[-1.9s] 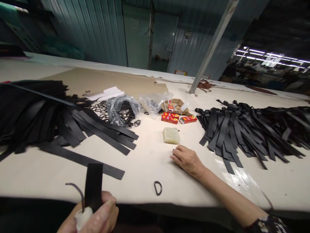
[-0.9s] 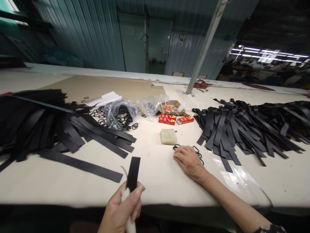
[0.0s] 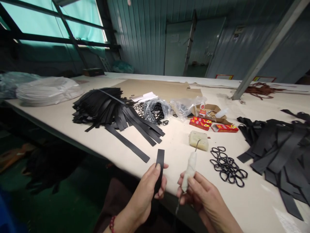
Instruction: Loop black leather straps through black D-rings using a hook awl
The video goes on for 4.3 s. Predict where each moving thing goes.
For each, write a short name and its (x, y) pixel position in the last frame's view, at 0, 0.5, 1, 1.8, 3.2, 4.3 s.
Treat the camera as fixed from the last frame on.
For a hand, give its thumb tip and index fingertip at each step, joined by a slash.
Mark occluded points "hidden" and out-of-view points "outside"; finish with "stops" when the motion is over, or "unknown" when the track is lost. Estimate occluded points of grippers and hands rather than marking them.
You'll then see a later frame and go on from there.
black leather strap: (159, 167) (157, 175) (139, 183) (125, 166) (185, 181) (183, 180)
hook awl with white wrapped handle: (189, 172) (182, 163) (183, 145) (139, 151) (214, 161) (201, 169)
left hand: (161, 164)/(169, 169) (168, 188)/(165, 199) (150, 191)/(146, 206) (130, 169)/(134, 177) (187, 175)/(194, 173) (186, 176)/(189, 191)
right hand: (187, 176)/(179, 179) (180, 166)/(176, 168) (175, 150)/(178, 153) (128, 157)/(135, 166) (220, 167)/(216, 168) (192, 173)/(192, 177)

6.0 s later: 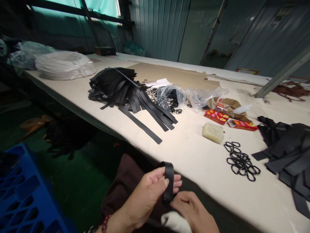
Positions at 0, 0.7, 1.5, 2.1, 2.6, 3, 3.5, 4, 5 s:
black leather strap: (169, 181) (175, 183) (175, 184) (178, 177) (184, 176) (184, 177) (184, 176) (180, 182) (185, 161)
hook awl with white wrapped handle: (175, 222) (191, 176) (186, 176) (188, 181) (176, 208) (176, 213) (179, 212) (196, 171) (206, 146)
black D-ring: (167, 201) hidden hidden hidden hidden hidden hidden (179, 196) (179, 173)
left hand: (173, 178)/(180, 172) (181, 186)/(188, 181) (182, 186)/(188, 179) (185, 182)/(191, 180) (189, 185)/(189, 180) (188, 185)/(189, 181) (187, 184)/(190, 182) (185, 180)/(193, 184) (191, 159)/(201, 162)
right hand: (181, 200)/(172, 201) (177, 180)/(177, 190) (178, 183)/(177, 189) (188, 185)/(182, 185) (193, 189)/(185, 188) (193, 200)/(184, 194) (195, 201)/(185, 193) (184, 176)/(185, 183) (189, 152)/(188, 160)

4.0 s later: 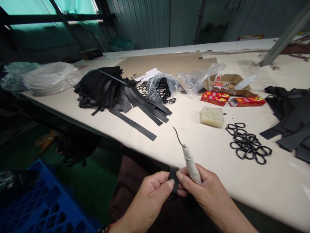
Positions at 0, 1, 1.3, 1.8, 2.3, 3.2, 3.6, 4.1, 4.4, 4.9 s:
black leather strap: (173, 181) (165, 162) (166, 160) (167, 157) (165, 155) (176, 148) (175, 150) (175, 152) (175, 152) (173, 157)
hook awl with white wrapped handle: (191, 165) (189, 139) (190, 134) (194, 126) (190, 131) (169, 192) (167, 193) (171, 194) (198, 161) (193, 141)
black D-ring: (172, 197) (159, 177) (159, 173) (159, 166) (159, 160) (174, 165) hidden hidden hidden (171, 172)
left hand: (177, 178)/(188, 181) (169, 159)/(183, 161) (175, 154)/(186, 159) (177, 150)/(190, 137) (170, 143)/(180, 146) (181, 153)/(191, 151) (178, 156)/(186, 158) (177, 157)/(186, 159) (177, 160)/(188, 160) (176, 155)/(189, 156)
right hand: (177, 173)/(180, 180) (167, 151)/(173, 158) (168, 144)/(173, 152) (173, 136)/(174, 145) (173, 136)/(175, 143) (188, 173)/(177, 168) (184, 173)/(176, 169) (186, 175)/(177, 168) (184, 159)/(182, 159) (176, 147)/(177, 154)

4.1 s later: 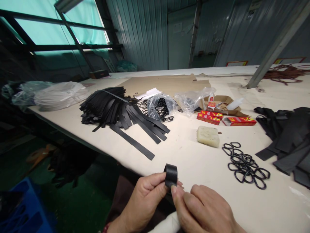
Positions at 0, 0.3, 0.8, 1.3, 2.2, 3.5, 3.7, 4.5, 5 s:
black leather strap: (171, 175) (171, 175) (169, 181) (155, 176) (155, 175) (165, 179) stops
hook awl with white wrapped handle: (166, 225) (193, 186) (189, 164) (179, 158) (176, 164) outside outside outside (184, 175)
left hand: (173, 182)/(182, 184) (173, 184)/(184, 185) (172, 180)/(184, 181) (156, 174)/(167, 182) (158, 179)/(165, 189) (167, 186)/(177, 182) (166, 187)/(176, 181) (164, 190)/(173, 181) (166, 186)/(167, 179)
right hand: (181, 202)/(172, 194) (180, 183)/(178, 183) (172, 170)/(174, 177) (162, 169)/(163, 171) (157, 173)/(161, 176) (176, 208)/(167, 198) (174, 204)/(166, 198) (173, 208)/(164, 197) (168, 180)/(171, 190)

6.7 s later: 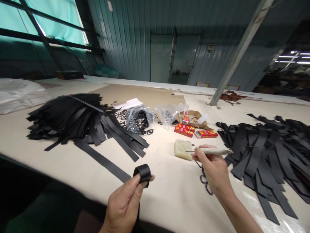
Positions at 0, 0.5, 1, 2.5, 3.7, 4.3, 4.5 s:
black leather strap: (143, 175) (150, 173) (149, 185) (149, 211) (137, 218) (145, 232) (147, 232)
hook awl with white wrapped handle: (212, 151) (198, 147) (214, 174) (176, 178) (207, 182) (163, 210) (164, 210)
left hand: (146, 186)/(150, 175) (148, 185)/(156, 175) (144, 201)/(156, 187) (150, 214)/(158, 232) (137, 214)/outside (144, 219)/(162, 227) (146, 219)/(162, 227)
right hand: (196, 148)/(199, 147) (186, 145)/(190, 146) (197, 172)/(193, 173) (158, 180)/(165, 188) (180, 195)/(183, 206) (152, 214)/(155, 231) (153, 214)/(155, 232)

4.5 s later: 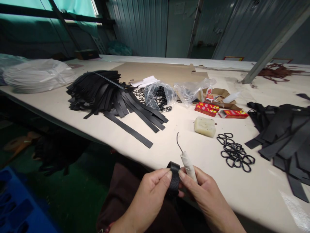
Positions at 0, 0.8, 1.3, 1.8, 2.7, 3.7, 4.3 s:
black leather strap: (174, 179) (176, 178) (177, 186) (167, 181) (172, 177) (174, 170) (224, 193)
hook awl with white wrapped handle: (188, 167) (191, 171) (191, 172) (187, 175) (185, 175) (194, 162) outside
left hand: (174, 170)/(187, 177) (176, 173)/(187, 172) (170, 182)/(176, 170) (168, 178)/(174, 178) (172, 178)/(178, 170) (155, 177)/(163, 179) (173, 172)/(176, 170)
right hand: (180, 167)/(180, 181) (183, 173)/(181, 186) (182, 174)/(185, 188) (177, 176)/(176, 187) (176, 176)/(178, 187) (180, 161)/(182, 171) outside

